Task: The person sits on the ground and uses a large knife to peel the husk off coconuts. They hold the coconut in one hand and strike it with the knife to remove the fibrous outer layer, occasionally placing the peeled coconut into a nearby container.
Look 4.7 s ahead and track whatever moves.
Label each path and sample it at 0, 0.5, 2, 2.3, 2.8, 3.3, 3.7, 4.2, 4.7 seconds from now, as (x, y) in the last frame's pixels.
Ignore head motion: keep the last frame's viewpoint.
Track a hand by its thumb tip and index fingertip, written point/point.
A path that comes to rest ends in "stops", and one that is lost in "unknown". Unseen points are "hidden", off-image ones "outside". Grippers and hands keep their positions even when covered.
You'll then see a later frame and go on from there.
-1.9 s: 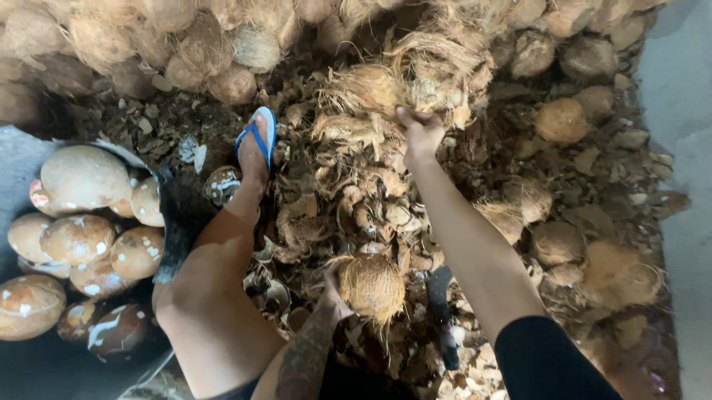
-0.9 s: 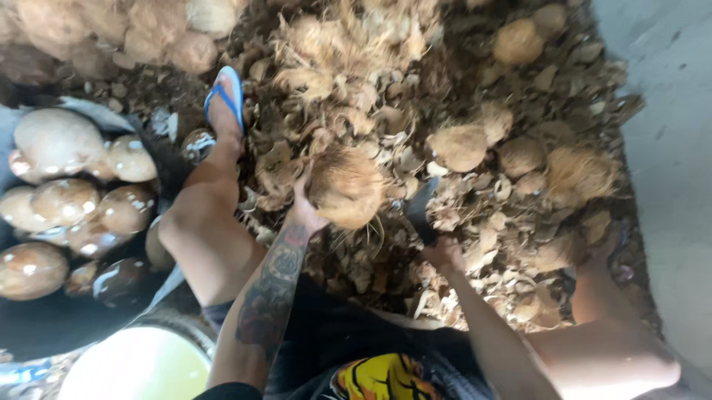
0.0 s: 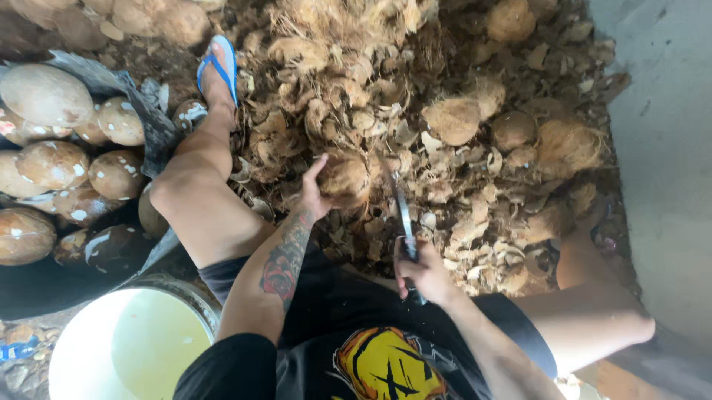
brown coconut: (343, 180) (347, 188) (346, 182) (354, 162) (357, 185) (354, 177) (353, 189) (353, 183) (348, 189)
large curved knife: (404, 222) (393, 238) (385, 219) (407, 200) (405, 217) (466, 217) (421, 231) (394, 217) (561, 340)
left hand: (322, 157)/(339, 161) (329, 164)/(341, 164) (323, 159)/(345, 167) (335, 146)/(363, 147) (340, 160)/(357, 166) (333, 150)/(350, 151) (322, 159)/(343, 159) (333, 166)/(344, 172) (331, 168)/(349, 173)
right hand: (397, 273)/(401, 280) (388, 272)/(393, 287) (384, 271)/(393, 285) (370, 252)/(374, 265) (401, 262)/(403, 264) (402, 296)/(402, 302) (406, 270)/(406, 283) (390, 259)/(395, 272) (410, 277)/(409, 276)

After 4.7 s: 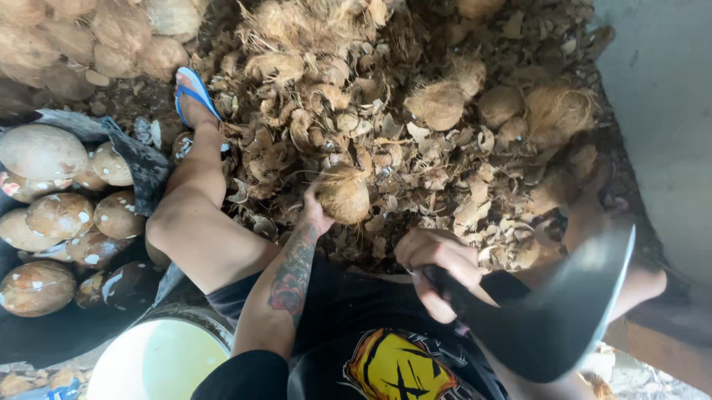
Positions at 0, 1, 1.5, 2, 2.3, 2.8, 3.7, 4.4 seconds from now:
brown coconut: (343, 194) (339, 190) (333, 190) (336, 190) (334, 194) (342, 195) (313, 159) outside
large curved knife: (545, 317) (415, 211) (408, 215) (406, 234) (440, 202) (417, 207) (430, 180) (177, 324)
left hand: (322, 177)/(341, 178) (311, 179)/(330, 180) (297, 153)/(322, 150) (300, 164)/(323, 162) (299, 165)/(326, 166) (312, 175)/(332, 172) (273, 128)/(310, 114) outside
right hand: (403, 273)/(403, 272) (409, 271)/(413, 267) (408, 250)/(410, 259) (402, 259)/(405, 269) (406, 252)/(409, 252) (409, 245)/(413, 261) (408, 237)/(407, 246) (251, 375)/(256, 366)

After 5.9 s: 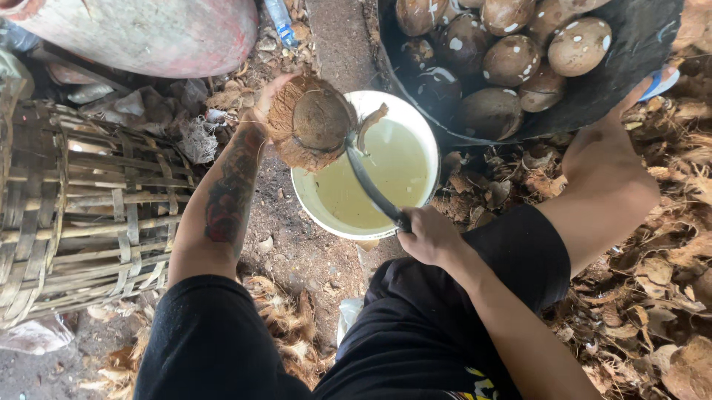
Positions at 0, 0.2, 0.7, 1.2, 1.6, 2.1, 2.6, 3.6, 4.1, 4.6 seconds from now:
brown coconut: (310, 122) (310, 132) (318, 138) (321, 132) (311, 126) (312, 124) (314, 124) (316, 130) (319, 131) outside
large curved knife: (374, 191) (369, 199) (469, 171) (428, 181) (392, 189) (386, 195) (381, 195) (384, 195) (391, 198) outside
left hand: (281, 127)/(303, 70) (291, 145)/(297, 96) (310, 94)/(325, 108) (302, 111)/(329, 104) (310, 84)/(320, 94) (319, 86)/(330, 96) (327, 91)/(337, 102) (340, 97)/(346, 107) (329, 90)/(340, 94) outside
right hand: (405, 233)/(410, 235) (415, 227)/(422, 221) (437, 220)/(440, 226) (416, 235)/(423, 241) (408, 243)/(417, 249) (407, 246)/(415, 252) (407, 247)/(414, 255) (408, 249)/(417, 256) (409, 252)/(419, 262) (594, 283)/(597, 287)

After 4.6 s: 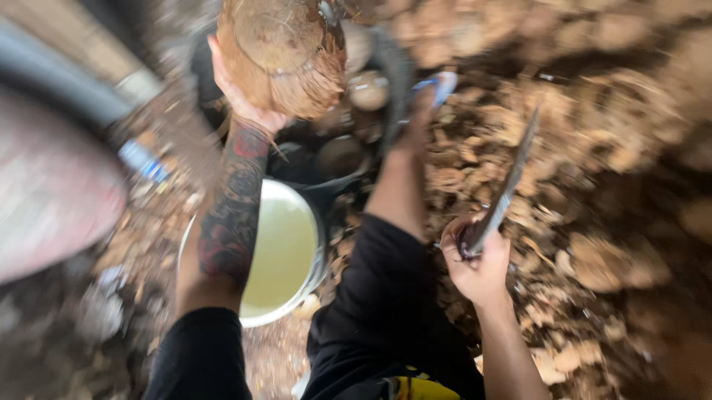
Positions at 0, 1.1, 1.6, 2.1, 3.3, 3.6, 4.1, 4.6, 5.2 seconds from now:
brown coconut: (283, 53) (472, 231) (476, 243) (478, 233) (475, 239) (474, 232) (471, 242) (464, 258) (471, 239)
large curved knife: (504, 191) (525, 301) (515, 314) (495, 310) (507, 306) (546, 323) (499, 316) (502, 308) outside
left hand: (234, 49)/(286, 35) (469, 198)/(478, 208) (478, 214)/(481, 222) (478, 202)/(485, 211) (473, 213)/(470, 219) (469, 205)/(475, 215) (474, 206)/(479, 218) (473, 226)/(469, 232) (472, 207)/(481, 228)
right hand: (444, 237)/(445, 239) (490, 334)/(482, 348) (485, 336)/(477, 341) (481, 325)/(472, 333) (499, 330)/(495, 344) (515, 332)/(507, 358) (478, 335)/(465, 354) (473, 330)/(469, 352) (563, 355)/(565, 365)

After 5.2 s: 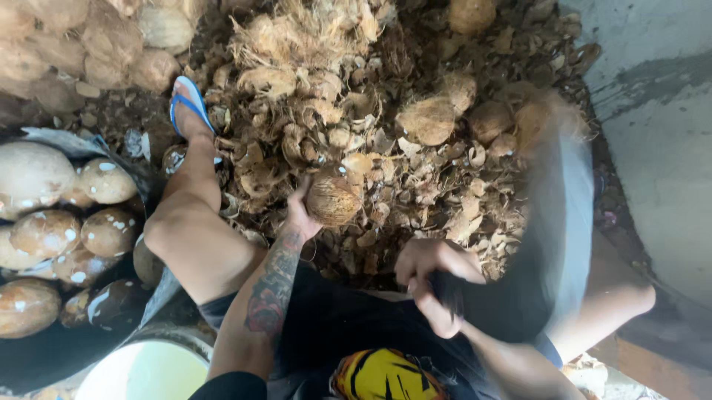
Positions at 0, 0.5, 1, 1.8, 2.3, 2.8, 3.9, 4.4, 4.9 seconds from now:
brown coconut: (334, 198) (347, 208) (333, 216) (328, 205) (326, 209) (325, 201) (351, 209) (347, 194) (340, 200)
large curved knife: (551, 250) (418, 223) (416, 244) (527, 321) (464, 258) (449, 221) (393, 242) (383, 225) (496, 356)
left hand: (305, 177)/(335, 179) (320, 182)/(341, 191) (307, 168)/(330, 178) (288, 176)/(321, 180) (270, 218)/(308, 213) (276, 182)/(314, 174) (334, 190)/(344, 190) (330, 185)/(340, 186) (316, 180)/(338, 187)
right hand: (413, 276)/(420, 283) (407, 274)/(409, 274) (412, 272)/(417, 288) (413, 285)/(418, 304) (407, 284)/(407, 290) (413, 276)/(416, 284) (400, 286)/(405, 297) (393, 271)/(402, 269) (400, 277)/(404, 276)

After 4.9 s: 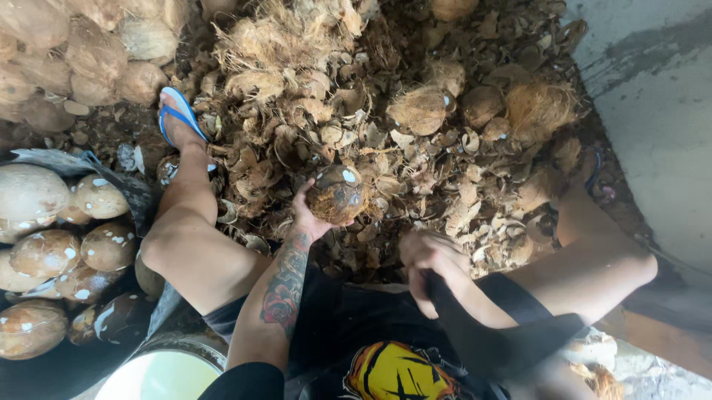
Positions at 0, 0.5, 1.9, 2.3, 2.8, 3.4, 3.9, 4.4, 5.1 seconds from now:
brown coconut: (337, 194) (334, 194) (333, 197) (339, 201) (331, 210) (330, 202) (330, 197) (342, 198) (328, 195)
large curved knife: (501, 339) (512, 214) (424, 222) (378, 230) (393, 223) (404, 232) (423, 225) (384, 228) (402, 231)
left hand: (312, 176)/(334, 182) (308, 173)/(326, 177) (310, 174)/(327, 175) (319, 184)/(330, 191) (304, 178)/(319, 182) (304, 177)/(318, 182) (297, 183)/(320, 177) (322, 187)/(335, 186) (297, 177)/(318, 178)
right hand: (401, 267)/(404, 265) (418, 257)/(425, 266) (400, 270)/(404, 270) (397, 286)/(404, 287) (402, 270)/(411, 273) (402, 271)/(408, 265) (402, 266)/(411, 276) (392, 275)/(394, 278) (400, 263)/(406, 279)

